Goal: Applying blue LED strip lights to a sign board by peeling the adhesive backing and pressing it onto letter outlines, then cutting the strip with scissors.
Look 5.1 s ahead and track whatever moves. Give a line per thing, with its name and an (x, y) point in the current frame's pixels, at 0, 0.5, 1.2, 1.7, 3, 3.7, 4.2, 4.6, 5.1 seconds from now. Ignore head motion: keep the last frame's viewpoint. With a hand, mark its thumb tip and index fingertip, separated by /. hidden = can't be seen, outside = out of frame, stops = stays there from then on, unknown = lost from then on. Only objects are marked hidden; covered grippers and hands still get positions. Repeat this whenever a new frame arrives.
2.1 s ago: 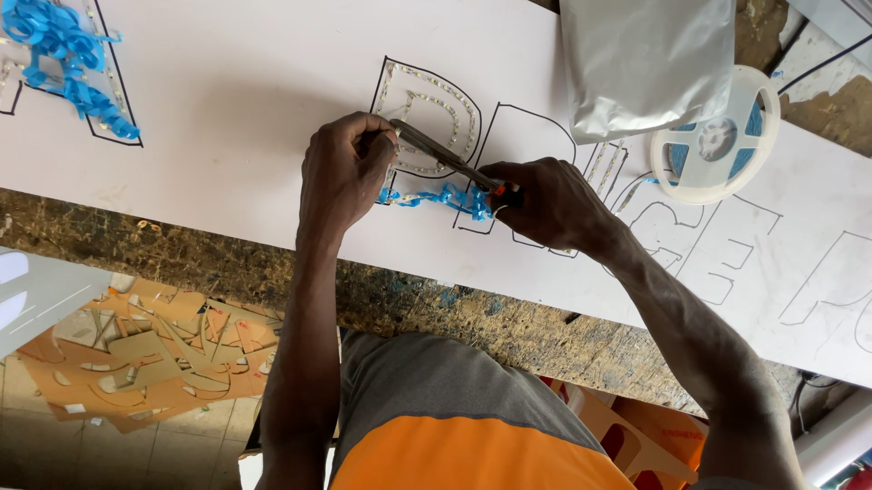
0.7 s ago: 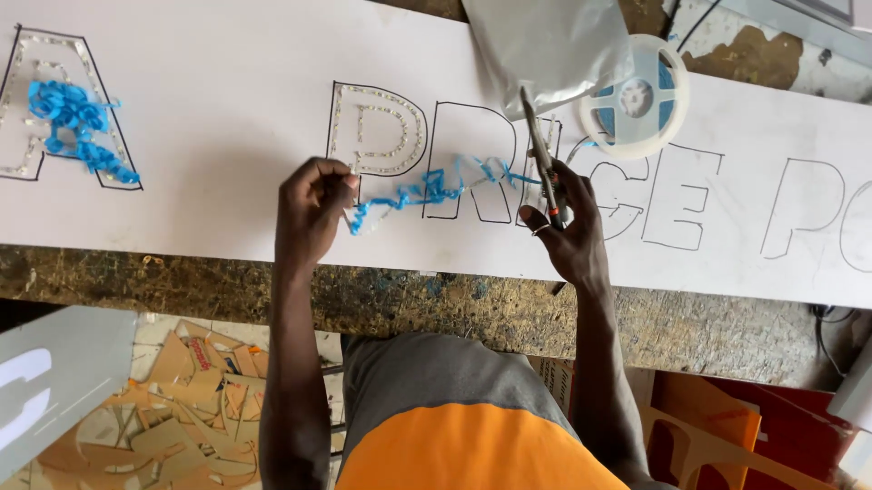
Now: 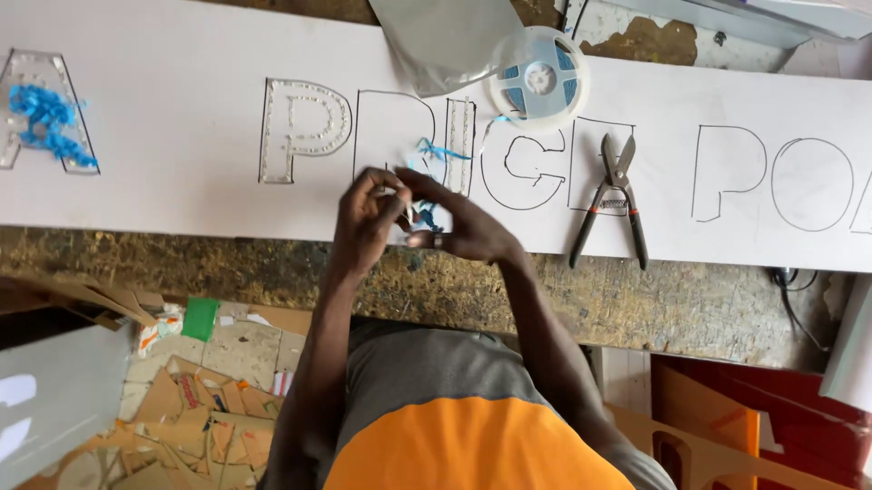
white LED strip: (406, 207) (388, 194) (428, 174) (381, 222) (378, 193) stops
curly blue backing tape: (431, 184) (525, 165) (639, 153) stops
left hand: (398, 192)/(392, 188) (245, 222)/(242, 229) (418, 168)/(404, 158) (371, 212)/(367, 210) (376, 155)/(380, 156) (378, 159)/(377, 140) (377, 175)/(377, 161) (371, 180)/(373, 159) (387, 209)/(364, 206)
right hand: (410, 236)/(411, 161) (580, 165)/(575, 167) (441, 188)/(438, 156) (376, 219)/(363, 208) (374, 196)/(385, 176) (372, 194)/(380, 182) (371, 206)/(380, 188) (370, 222)/(371, 203) (394, 188)/(378, 179)

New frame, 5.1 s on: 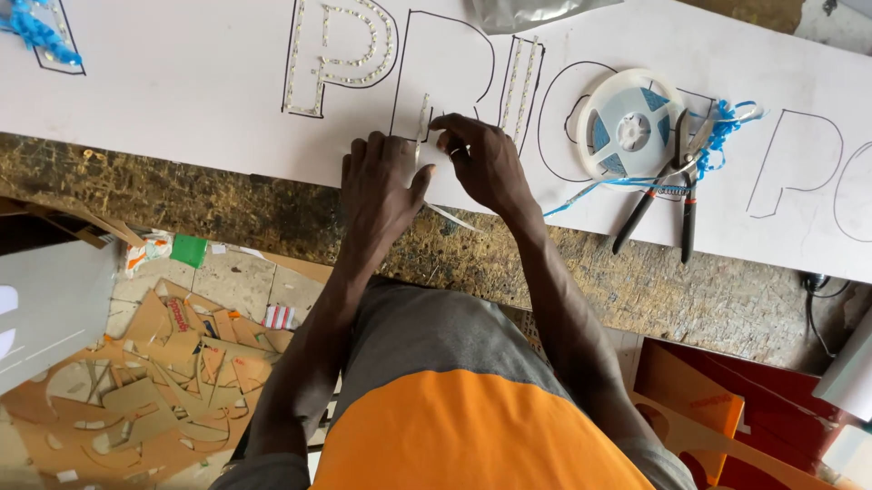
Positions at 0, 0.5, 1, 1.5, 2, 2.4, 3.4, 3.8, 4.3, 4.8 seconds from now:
white LED strip: (420, 143) (419, 138) (411, 137) (404, 136) (395, 130) (391, 128) (396, 128) (393, 128) (403, 123) (416, 108)
left hand: (433, 163)/(407, 155) (405, 149)/(399, 149) (383, 141)/(390, 129) (367, 132)/(379, 128) (377, 131)/(381, 111) (379, 130)/(382, 123) (385, 135)/(378, 133) (382, 133)/(377, 130) (381, 115)/(389, 121) (394, 123)/(395, 118)
right hand: (445, 139)/(428, 125) (431, 141)/(420, 134) (420, 129)/(422, 131) (424, 133)/(428, 122) (421, 132)/(405, 127) (413, 131)/(395, 122) (413, 131)/(401, 128) (418, 133)/(401, 128) (414, 125)/(406, 126) (415, 130)/(408, 122)

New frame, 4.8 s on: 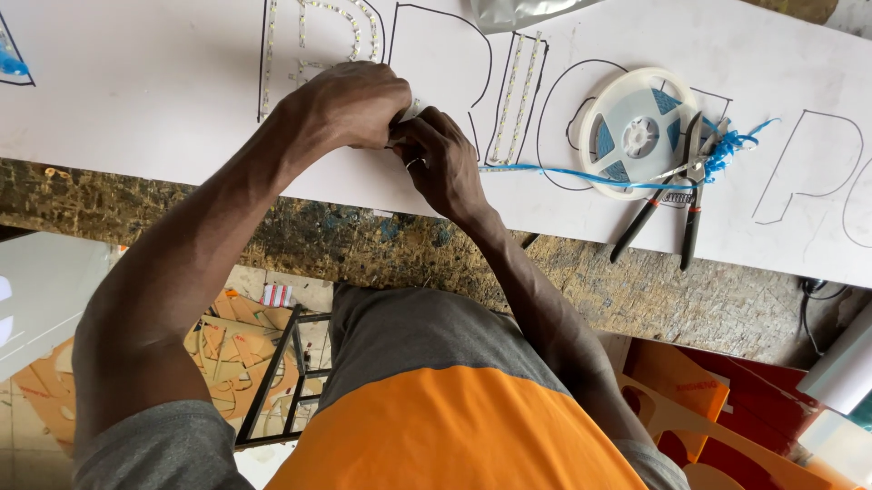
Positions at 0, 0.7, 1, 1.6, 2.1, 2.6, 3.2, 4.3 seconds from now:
white LED strip: (406, 117) (379, 134) (387, 157) (392, 109) (384, 97) (407, 82) (392, 67) (396, 30)
left hand: (383, 130)/(384, 124) (368, 119)/(376, 107) (380, 145)/(367, 142) (373, 144)/(374, 143) (372, 165)/(384, 138) (372, 160)/(384, 140) (374, 174)/(387, 142) (402, 107)/(406, 64)
right hand: (404, 144)/(396, 137) (395, 152)/(392, 146) (389, 190)/(389, 190) (404, 66)/(387, 40) (430, 43)/(382, 43) (449, 21)/(435, 27) (437, 11)/(411, 12) outside

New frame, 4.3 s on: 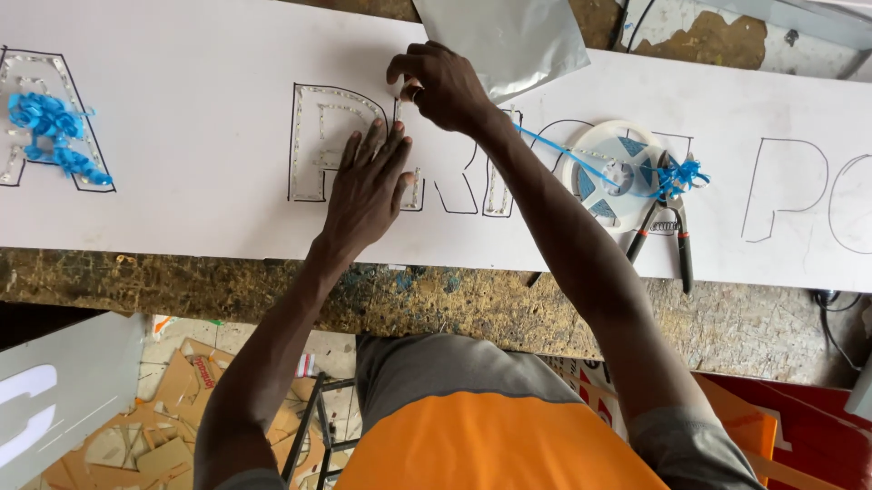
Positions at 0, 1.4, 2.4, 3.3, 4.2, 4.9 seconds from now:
white LED strip: (399, 116) (409, 107) (461, 107) (463, 111) (481, 121) (481, 130)
left hand: (409, 173)/(410, 139) (388, 111)/(409, 106) (463, 148)/(449, 109) (459, 147)/(448, 94) (466, 150)/(469, 117) (465, 147)/(478, 119)
right hand: (408, 93)/(393, 85) (432, 98)/(413, 103) (477, 116)/(469, 113) (481, 124)/(474, 96) (492, 146)/(491, 139) (478, 173)/(475, 138)

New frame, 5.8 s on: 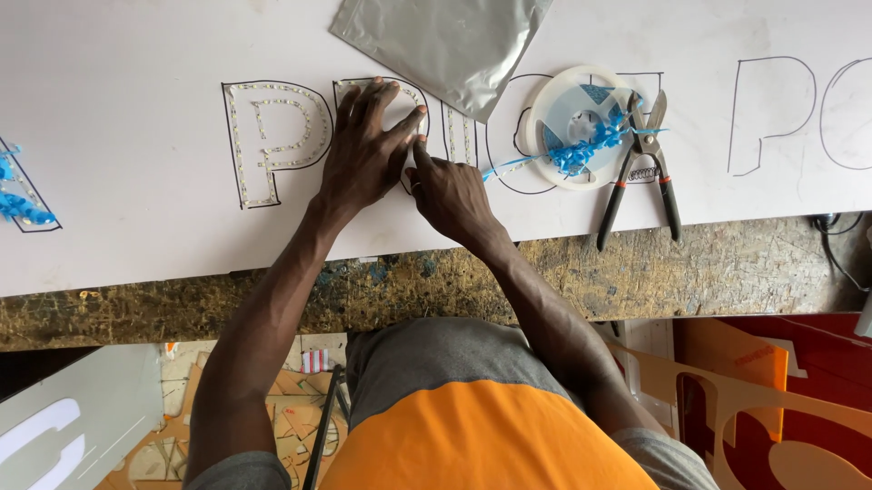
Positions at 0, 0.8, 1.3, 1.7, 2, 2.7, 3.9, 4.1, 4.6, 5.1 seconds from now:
white LED strip: (422, 127) (418, 129) (415, 161) (419, 167) (412, 168) (416, 169) (412, 161) (409, 158) (405, 152) (413, 150)
curly blue backing tape: (586, 147) (586, 147) (586, 147) (515, 195) (509, 220) (518, 209) stops
left hand: (411, 133)/(418, 105) (405, 159)/(420, 115) (395, 162)/(417, 131) (401, 163)/(417, 135) (396, 171)/(413, 160) (386, 211)/(396, 205) (407, 167)/(388, 147) (388, 169)/(390, 148) (393, 148)/(411, 153) (410, 147)/(408, 142)
right hand: (410, 173)/(414, 138) (408, 176)/(410, 152) (425, 198)/(426, 188) (456, 250)/(438, 237) (445, 259)/(422, 235) (447, 252)/(429, 256) (409, 174)/(403, 163) (411, 176)/(408, 161) (413, 174)/(411, 160) (421, 181)/(420, 162)

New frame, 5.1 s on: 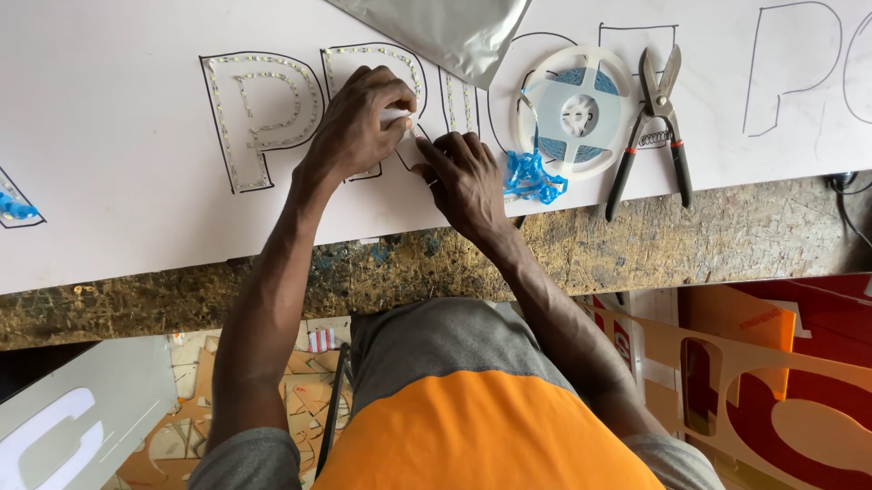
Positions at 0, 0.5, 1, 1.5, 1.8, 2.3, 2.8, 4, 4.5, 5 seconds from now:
white LED strip: (413, 128) (417, 133) (425, 139) (435, 156) (446, 188) (458, 190) (436, 172) (424, 179) (420, 178) (420, 151)
curly blue backing tape: (531, 178) (531, 178) (531, 178) (531, 178) (535, 199) (510, 195) (482, 166) (471, 199) (464, 199) (445, 191)
left hand: (409, 124)/(407, 119) (408, 126)/(404, 127) (419, 138)/(404, 128) (423, 165)/(415, 151) (451, 196)/(447, 195) (444, 194)/(446, 187) (428, 171)/(427, 174) (405, 181)/(406, 184) (406, 173)/(399, 179) (323, 158)/(326, 163)
right hand: (422, 161)/(421, 140) (458, 167)/(428, 142) (466, 177)/(434, 150) (462, 196)/(444, 171) (467, 212)/(455, 197) (474, 181)/(465, 182) (452, 172)/(448, 173) (440, 163)/(436, 163) (446, 166)/(435, 165) (434, 175)/(431, 166)

